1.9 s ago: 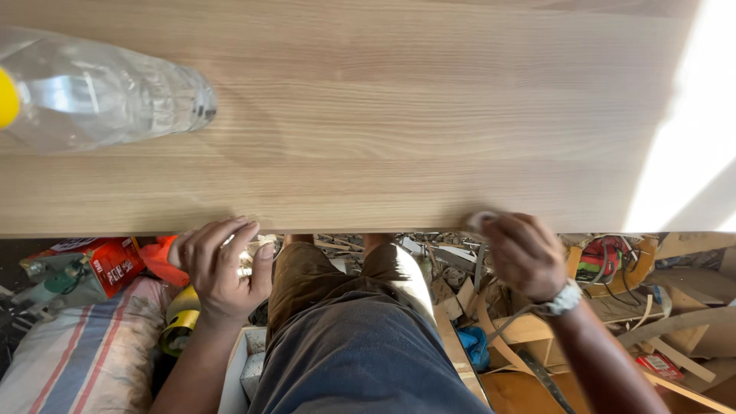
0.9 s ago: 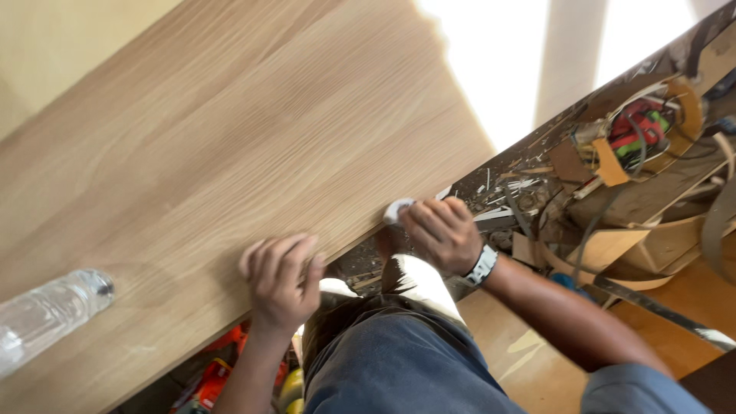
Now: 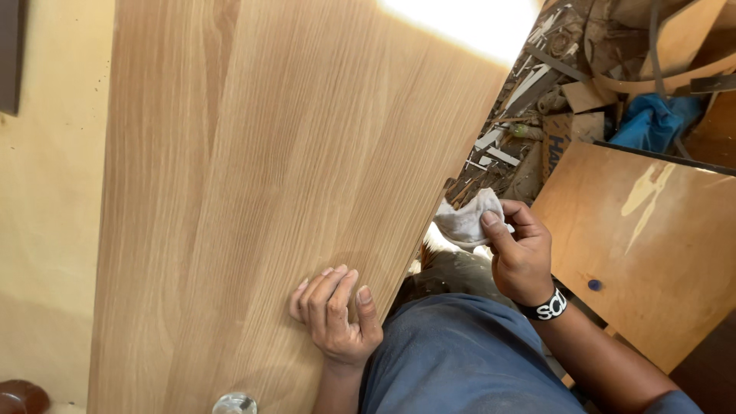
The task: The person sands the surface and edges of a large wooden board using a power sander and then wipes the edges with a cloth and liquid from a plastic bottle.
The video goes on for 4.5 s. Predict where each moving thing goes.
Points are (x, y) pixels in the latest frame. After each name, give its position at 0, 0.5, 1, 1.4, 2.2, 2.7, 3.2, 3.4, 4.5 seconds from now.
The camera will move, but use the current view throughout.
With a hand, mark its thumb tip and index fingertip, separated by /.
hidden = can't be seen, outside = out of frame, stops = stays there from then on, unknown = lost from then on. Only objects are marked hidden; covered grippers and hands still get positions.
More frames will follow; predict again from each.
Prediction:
small white cloth: (469, 221) (447, 198) (446, 190) (387, 335) (452, 170) (501, 80) outside outside (436, 236)
left hand: (374, 283)/(362, 265) (369, 295)/(358, 279) (370, 313)/(363, 297) (355, 383)/(350, 368) (334, 388)/(321, 378) (394, 325)/(378, 311) (482, 148)/(470, 144) (493, 136)/(473, 140) outside
right hand: (486, 213)/(487, 208) (441, 212)/(440, 207) (439, 206)/(436, 200) (402, 341)/(394, 341) (447, 166)/(452, 159) (504, 79)/(502, 98) outside outside/(557, 12) (432, 224)/(436, 225)

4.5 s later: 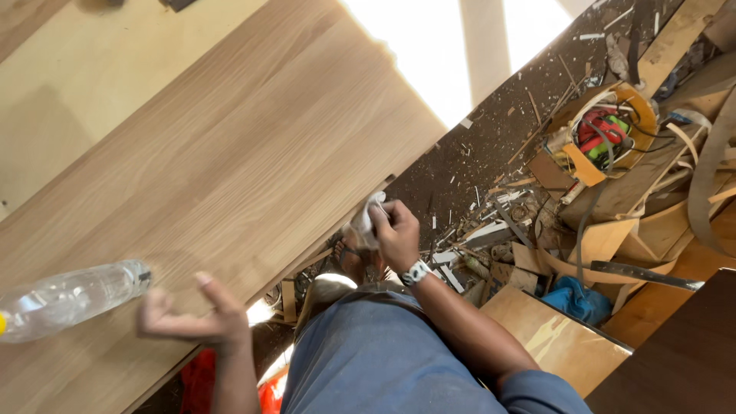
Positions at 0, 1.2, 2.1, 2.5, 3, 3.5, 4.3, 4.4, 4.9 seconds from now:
clear plastic bottle with yellow cap: (69, 300) (75, 291) (90, 284) (79, 290) (97, 287) (120, 269) (398, 204) (394, 199) (388, 193)
small white cloth: (369, 219) (397, 201) (391, 194) (433, 217) (387, 176) (397, 174) (473, 168) (473, 166) (454, 176)
left hand: (201, 273)/(158, 290) (127, 267)/(39, 321) (141, 256)/(58, 318) (137, 261)/(49, 320) (122, 258)/(62, 300) (163, 232)/(105, 269) (417, 228)/(390, 189) (415, 226)/(388, 184) (392, 219)/(387, 174)
right hand: (371, 207)/(373, 212) (410, 183)/(413, 186) (399, 175)/(400, 175) (463, 201)/(464, 198) (388, 179)/(380, 176) (399, 176)/(404, 176) (480, 168)/(474, 160) (478, 166)/(472, 158) (466, 164)/(457, 155)

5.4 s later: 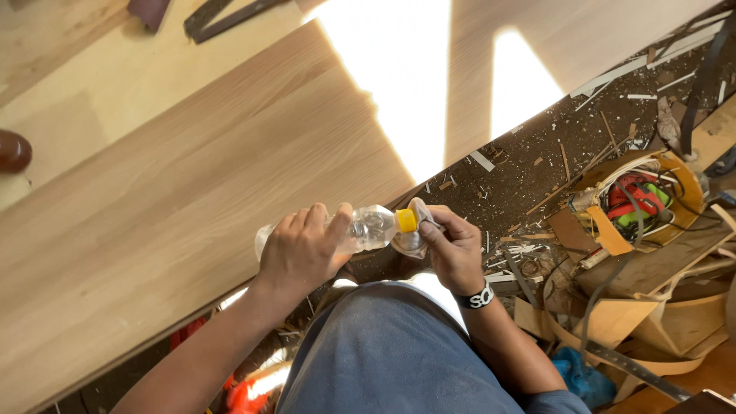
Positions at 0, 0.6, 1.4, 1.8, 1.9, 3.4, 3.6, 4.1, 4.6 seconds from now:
clear plastic bottle with yellow cap: (351, 231) (236, 191) (253, 188) stops
small white cloth: (414, 230) (428, 176) (357, 214) (370, 215) (386, 206) (393, 211) (350, 223) (418, 191) (412, 189)
left hand: (359, 251)/(345, 214) (282, 185)/(229, 176) (296, 193)/(255, 183) (294, 193)/(257, 185) (292, 193)/(255, 185) (302, 203)/(231, 187) (320, 255)/(323, 254) (355, 229)/(354, 230) (338, 231)/(334, 224)
right hand: (423, 222)/(420, 211) (436, 174)/(426, 178) (369, 221)/(360, 223) (377, 223)/(378, 224) (398, 210)/(397, 211) (410, 194)/(403, 197) (355, 231)/(350, 232) (426, 178)/(422, 184) (418, 178)/(414, 181)

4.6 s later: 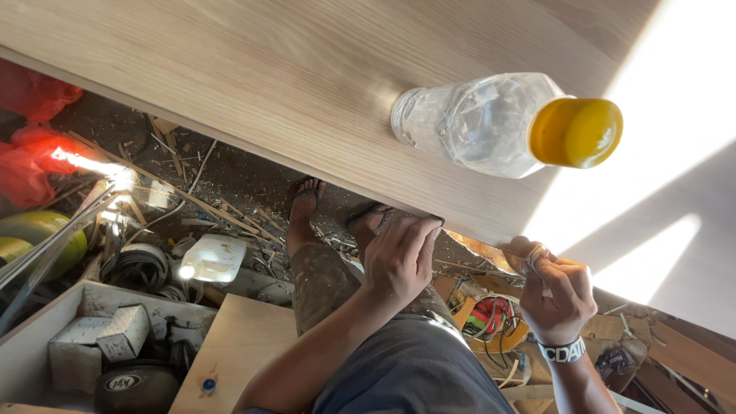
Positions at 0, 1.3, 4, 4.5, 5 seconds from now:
clear plastic bottle with yellow cap: (495, 124) (495, 124) outside outside outside
small white cloth: (515, 253) (447, 226) (708, 323) outside (668, 311)
left hand: (439, 226)/(446, 217) (364, 238)/(347, 221) (733, 257)/(722, 210) (658, 317)/(683, 295) (675, 320)/(672, 288)
right hand: (535, 254)/(530, 253) (457, 231)/(450, 229) (706, 336)/(703, 328) outside (674, 343)/(649, 322)

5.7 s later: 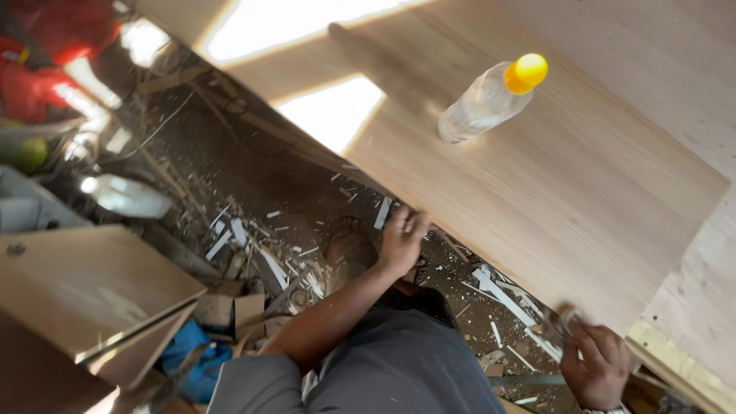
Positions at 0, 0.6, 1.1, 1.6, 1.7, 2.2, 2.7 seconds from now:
small white cloth: (560, 321) (514, 296) (378, 174) (344, 146) (375, 172) (525, 291) (395, 204)
left hand: (422, 215)/(422, 204) (401, 200)/(397, 189) (329, 164)/(337, 176) (334, 225)/(325, 221) (333, 222)/(325, 217) (346, 229)/(337, 229) (352, 265)/(351, 272)
right hand: (571, 329)/(563, 321) (532, 303)/(531, 301) (374, 192)/(371, 186) (341, 164)/(347, 171) (369, 190)/(369, 190) (519, 295)/(518, 293) (402, 200)/(403, 206)

